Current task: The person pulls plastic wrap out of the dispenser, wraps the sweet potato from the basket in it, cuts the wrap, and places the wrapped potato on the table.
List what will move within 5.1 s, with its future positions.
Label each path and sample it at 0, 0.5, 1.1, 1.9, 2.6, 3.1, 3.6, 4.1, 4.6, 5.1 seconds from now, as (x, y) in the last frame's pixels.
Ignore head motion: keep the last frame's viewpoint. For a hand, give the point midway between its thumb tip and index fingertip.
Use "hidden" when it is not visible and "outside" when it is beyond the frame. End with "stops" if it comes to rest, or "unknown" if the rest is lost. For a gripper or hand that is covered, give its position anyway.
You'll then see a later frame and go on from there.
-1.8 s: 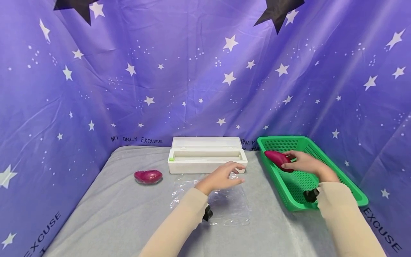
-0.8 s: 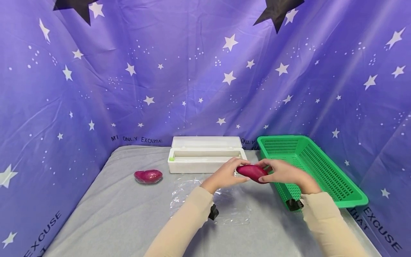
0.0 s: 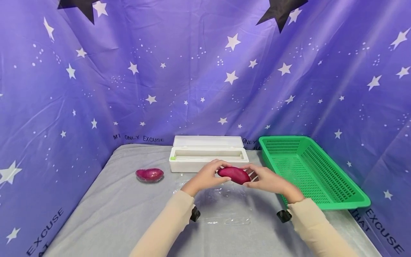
purple sweet potato: (234, 175) (222, 180) (215, 196) (213, 210) (212, 210) (212, 210) (212, 210) (212, 210) (212, 208) (212, 201)
clear plastic wrap sheet: (212, 201) (212, 201) (212, 201) (212, 201) (212, 201) (212, 201) (212, 193) (212, 190) (211, 189) (212, 186)
left hand: (235, 174) (222, 180) (214, 196) (210, 212) (199, 210) (195, 226) (196, 221) (198, 213) (198, 207) (197, 199)
right hand: (245, 178) (233, 183) (225, 199) (222, 213) (235, 219) (236, 227) (235, 222) (233, 211) (232, 205) (231, 199)

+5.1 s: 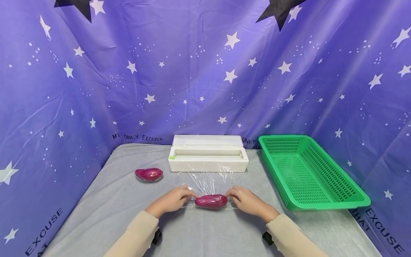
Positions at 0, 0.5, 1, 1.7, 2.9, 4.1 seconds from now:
purple sweet potato: (211, 201) (211, 199) (212, 200) (211, 200) (211, 195) (211, 186)
clear plastic wrap sheet: (210, 188) (210, 186) (211, 186) (211, 187) (210, 183) (210, 178)
left hand: (197, 199) (196, 194) (209, 194) (211, 202) (207, 197) (210, 186)
right hand: (231, 199) (230, 198) (230, 199) (235, 189) (220, 198) (219, 185)

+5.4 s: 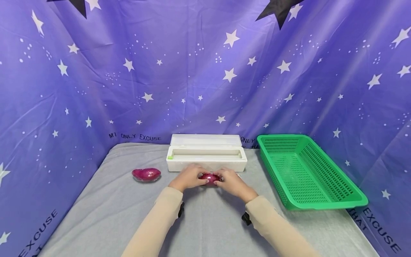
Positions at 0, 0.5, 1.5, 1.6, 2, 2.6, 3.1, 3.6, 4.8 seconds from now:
purple sweet potato: (209, 178) (209, 177) (208, 176) (208, 176) (207, 177) (208, 177) (207, 178) (207, 178) (196, 179)
clear plastic wrap sheet: (209, 176) (209, 175) (208, 175) (208, 175) (207, 175) (206, 176) (206, 176) (205, 176) (187, 178)
left hand: (212, 179) (212, 175) (207, 177) (207, 176) (199, 171) (175, 154) (175, 156) stops
right hand: (216, 179) (216, 179) (215, 177) (216, 176) (216, 177) (216, 177) (216, 177) (215, 172) (175, 157)

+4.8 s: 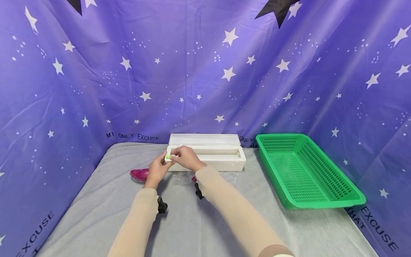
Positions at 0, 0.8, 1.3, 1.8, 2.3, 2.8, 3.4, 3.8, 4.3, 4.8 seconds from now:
green slide cutter: (168, 157) (171, 157) (172, 157) (175, 157) (175, 157) (176, 157) (178, 157) (183, 157) (187, 157) (194, 157)
right hand: (173, 156) (175, 157) (177, 157) (181, 157) (180, 158) (180, 157) (182, 157) (187, 158) (191, 158) (199, 158)

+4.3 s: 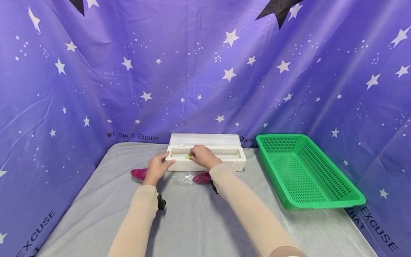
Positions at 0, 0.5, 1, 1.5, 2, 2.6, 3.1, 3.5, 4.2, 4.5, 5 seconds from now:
green slide cutter: (187, 157) (195, 157) (201, 157) (209, 157) (219, 157) (230, 157) (238, 158) (238, 158) (243, 158) stops
right hand: (192, 158) (199, 158) (205, 158) (213, 158) (223, 159) (234, 159) (242, 158) (244, 159) (248, 159) stops

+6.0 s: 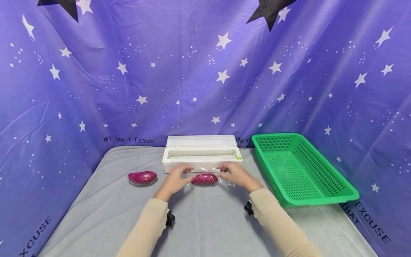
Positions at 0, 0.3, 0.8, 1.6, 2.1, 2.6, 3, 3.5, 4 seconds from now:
purple sweet potato: (204, 179) (205, 179) (206, 179) (207, 181) (207, 186) (207, 190) stops
clear plastic wrap sheet: (204, 176) (205, 176) (206, 176) (206, 178) (207, 181) (207, 185) (207, 189) stops
left hand: (196, 174) (200, 177) (202, 180) (204, 182) (204, 186) (203, 191) stops
right hand: (221, 172) (217, 176) (215, 179) (216, 181) (217, 185) (218, 188) (219, 190) (215, 192) (216, 195)

